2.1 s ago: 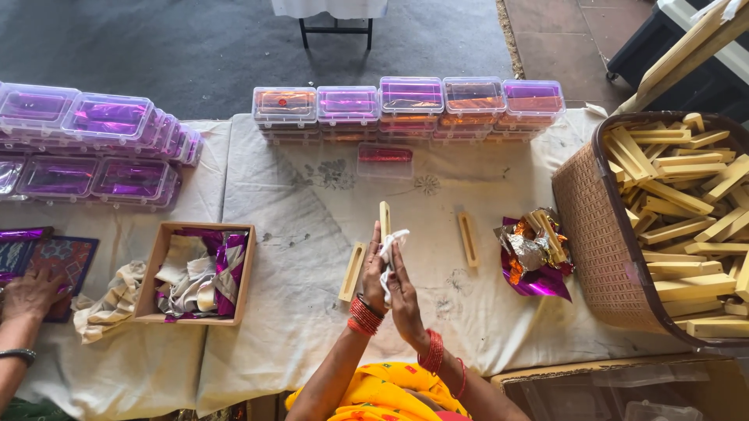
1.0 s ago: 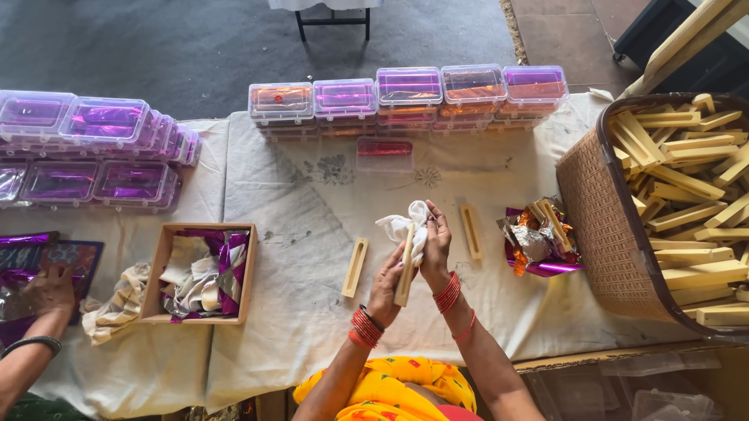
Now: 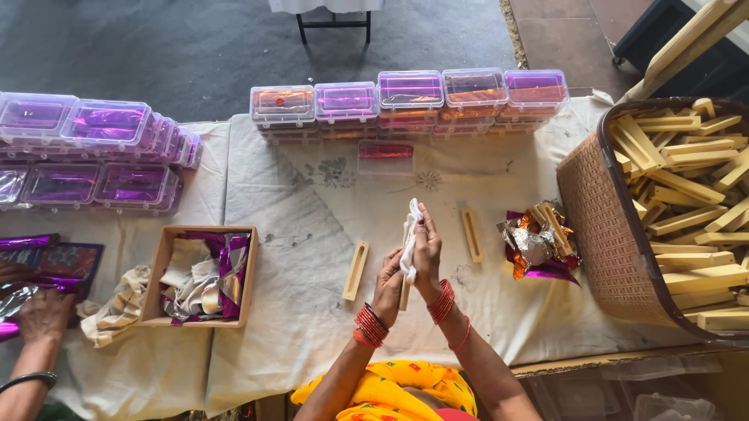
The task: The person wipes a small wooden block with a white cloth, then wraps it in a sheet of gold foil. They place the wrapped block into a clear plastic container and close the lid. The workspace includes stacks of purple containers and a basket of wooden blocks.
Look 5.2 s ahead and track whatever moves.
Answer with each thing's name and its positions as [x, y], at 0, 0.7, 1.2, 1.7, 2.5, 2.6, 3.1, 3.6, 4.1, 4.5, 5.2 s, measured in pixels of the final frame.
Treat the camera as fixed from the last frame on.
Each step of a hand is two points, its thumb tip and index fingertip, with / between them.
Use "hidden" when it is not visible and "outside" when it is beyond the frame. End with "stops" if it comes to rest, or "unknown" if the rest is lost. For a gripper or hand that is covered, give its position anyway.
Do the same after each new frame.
slotted wooden block: [407, 276] [405, 256] [415, 274] [410, 262] [411, 257] [401, 236] [420, 272] [404, 268] [408, 227] [391, 268] [384, 261]
white cloth: [410, 240] [400, 242] [409, 233] [411, 243] [406, 240] [401, 245] [414, 232] [418, 239] [401, 246] [395, 261] [414, 244]
left hand: [406, 269]/[412, 249] [390, 257]/[401, 243] [404, 261]/[416, 241] [391, 258]/[407, 248] [398, 257]/[413, 246] [383, 245]/[404, 233] [427, 272]/[424, 246] [389, 258]/[405, 247] [390, 256]/[401, 240] [383, 249]/[389, 238] [374, 247]/[388, 231]
right hand: [417, 227]/[420, 206] [417, 231]/[418, 211] [431, 218]/[430, 198] [421, 226]/[425, 202] [425, 226]/[426, 207] [403, 258]/[412, 234] [437, 209]/[426, 202] [447, 216]/[431, 214] [403, 239]/[399, 228] [399, 253]/[398, 239] [419, 230]/[416, 217]

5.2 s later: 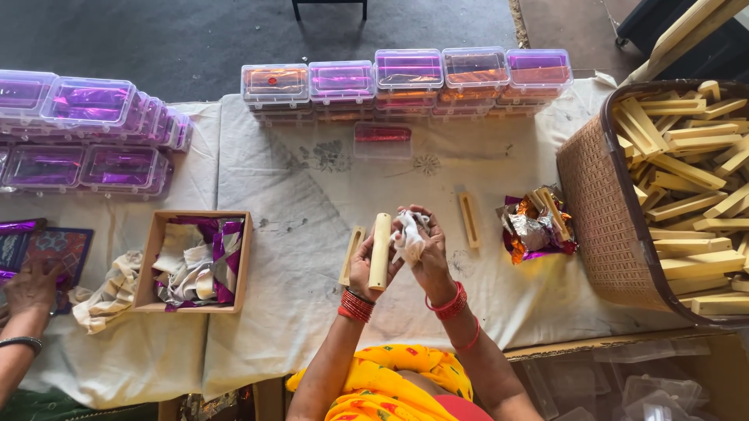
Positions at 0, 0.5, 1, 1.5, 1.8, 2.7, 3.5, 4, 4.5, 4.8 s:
slotted wooden block: [379, 251] [385, 251] [385, 241] [374, 229] [402, 251] [379, 232] [404, 256] [402, 232] [388, 229] [409, 262]
white cloth: [411, 235] [404, 246] [378, 258] [365, 264] [406, 209] [372, 261] [408, 220] [403, 240] [381, 261] [416, 214]
left hand: [370, 237]/[384, 221] [376, 240]/[392, 226] [366, 242]/[395, 227] [360, 230]/[363, 206] [389, 242]/[398, 221] [349, 234]/[373, 213] [416, 271]/[404, 231] [405, 255]/[396, 224] [380, 238]/[383, 214] [406, 262]/[408, 232]
right hand: [416, 221]/[413, 207] [418, 232]/[420, 207] [364, 279]/[363, 263] [366, 269]/[357, 251] [406, 212]/[405, 194] [372, 267]/[366, 248] [412, 216]/[412, 195] [412, 236]/[416, 216] [392, 257]/[400, 231] [425, 206]/[434, 188]

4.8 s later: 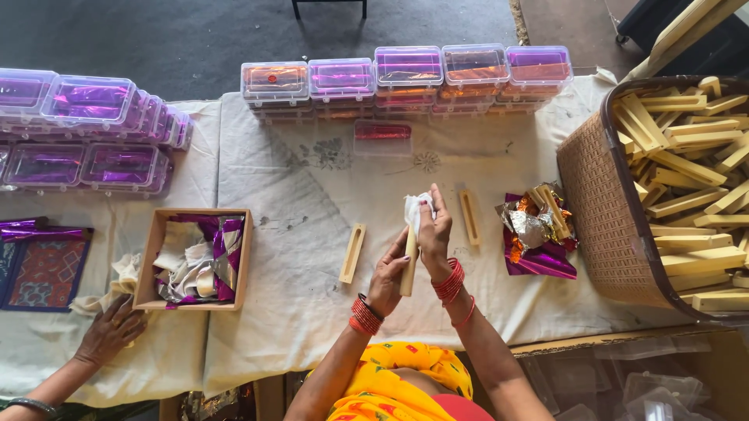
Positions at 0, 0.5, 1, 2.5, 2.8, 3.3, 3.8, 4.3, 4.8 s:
slotted wooden block: [410, 258] [414, 220] [402, 236] [400, 249] [396, 242] [387, 242] [403, 239] [423, 256] [425, 254]
white cloth: [417, 210] [406, 232] [425, 227] [398, 240] [389, 255] [383, 264] [397, 254] [428, 231] [426, 230]
left hand: [407, 258]/[408, 229] [394, 241]/[408, 225] [390, 248]/[395, 228] [390, 256]/[397, 237] [385, 256]/[389, 238] [375, 251]/[381, 237] [383, 250]/[392, 239] [410, 260]/[413, 243] [410, 254]/[411, 237]
right hand: [426, 203]/[434, 185] [412, 224]/[426, 199] [434, 211]/[422, 204] [407, 232]/[415, 213] [396, 247]/[407, 225] [386, 265]/[395, 246] [395, 259]/[406, 245] [431, 227]/[438, 216] [431, 227]/[438, 217]

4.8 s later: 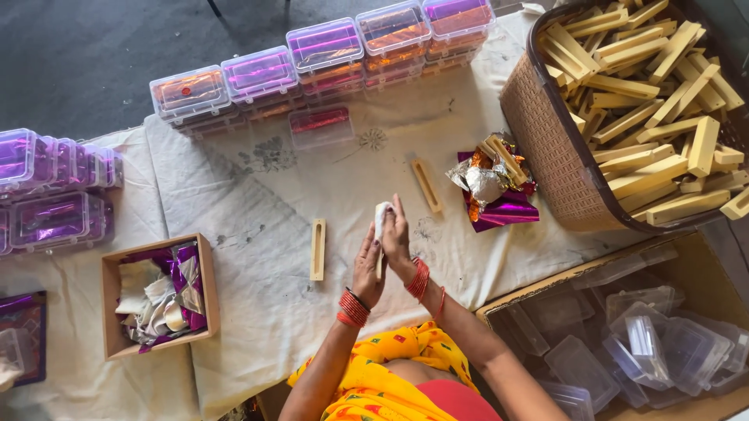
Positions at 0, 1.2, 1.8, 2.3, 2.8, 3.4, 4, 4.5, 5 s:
slotted wooden block: [382, 248] [344, 255] [348, 247] stops
white cloth: [382, 219] [424, 249] [444, 227] stops
gold and silver foil sheet: [482, 186] [482, 186] [482, 186] [482, 186] [482, 186] [476, 194] [473, 179] [469, 185] [332, 222]
left hand: [374, 242]/[373, 224] [348, 263]/[340, 248] [331, 282]/[318, 260] [335, 277]/[328, 257] [410, 258]/[415, 246] [469, 219]/[454, 224] [476, 200]/[469, 202] [428, 204]/[430, 200] [326, 234]/[320, 234]
right hand: [390, 209]/[397, 195] [412, 261]/[413, 238] [458, 227]/[455, 218] [500, 199]/[500, 181] [502, 199]/[476, 177] [497, 215]/[484, 215] [478, 180]/[473, 166] [481, 184]/[478, 168] [383, 252]/[370, 236]

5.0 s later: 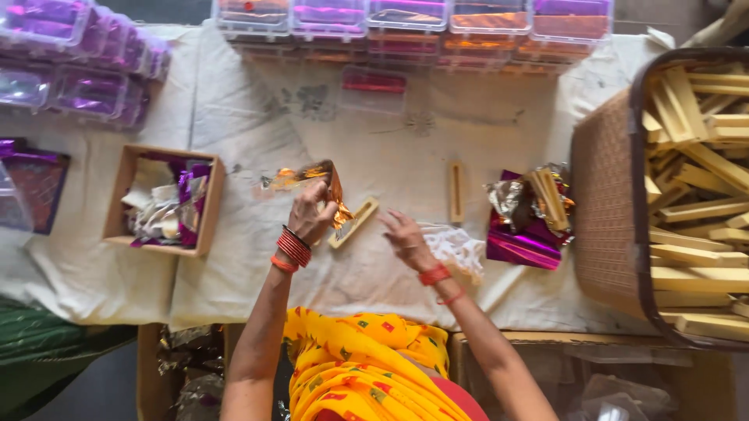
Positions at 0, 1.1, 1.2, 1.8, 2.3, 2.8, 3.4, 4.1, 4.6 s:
gold and silver foil sheet: [331, 196] [372, 230] [375, 229] [373, 232] [367, 234] [378, 232] [370, 214] [369, 212] [373, 220]
small orange foil scrap: [284, 179] [224, 188] stops
left hand: [330, 201]/[324, 198] [409, 267]/[400, 248] [395, 257]/[398, 243] [362, 213]/[347, 203] [333, 205]/[328, 207] [369, 213]/[381, 194] [383, 208]/[387, 198] [383, 212]/[403, 194] [371, 214]/[394, 195]
right hand: [386, 236]/[379, 215] [403, 237]/[411, 217] [398, 234]/[405, 209] [391, 241]/[391, 219] [390, 244]/[390, 221] [393, 240]/[388, 218] [377, 241]/[371, 225] [364, 256]/[365, 238] [337, 275]/[325, 257]

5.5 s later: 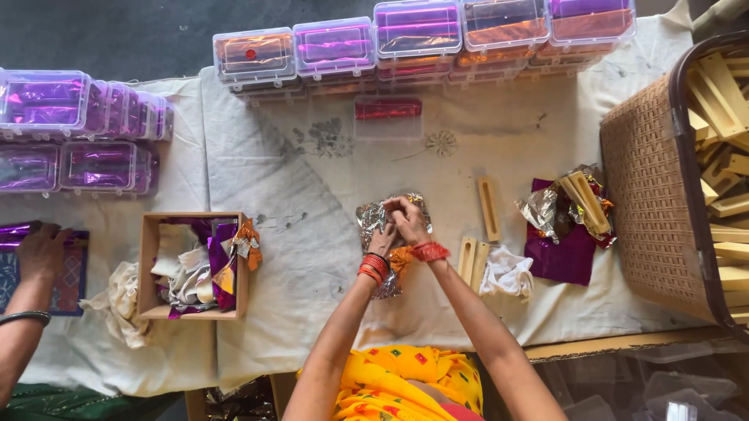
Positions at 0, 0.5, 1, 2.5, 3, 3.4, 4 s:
slotted wooden block: [479, 269] [479, 269] [479, 269] [411, 230] [405, 210] [414, 211] [414, 211]
slotted wooden block: [465, 264] [465, 264] [465, 264] [465, 264] [465, 264] [465, 264] [492, 228]
left hand: [390, 246]/[402, 228] [403, 260]/[407, 244] [363, 233]/[348, 206] [403, 244]/[398, 228] [402, 250]/[400, 226] [398, 256]/[395, 232] [399, 256]/[397, 235]
right hand: [397, 209]/[386, 205] [395, 232]/[399, 206] [398, 234]/[402, 205] [410, 236]/[406, 219] [401, 213]/[393, 198] [462, 236]/[485, 214] [490, 232]/[494, 222]

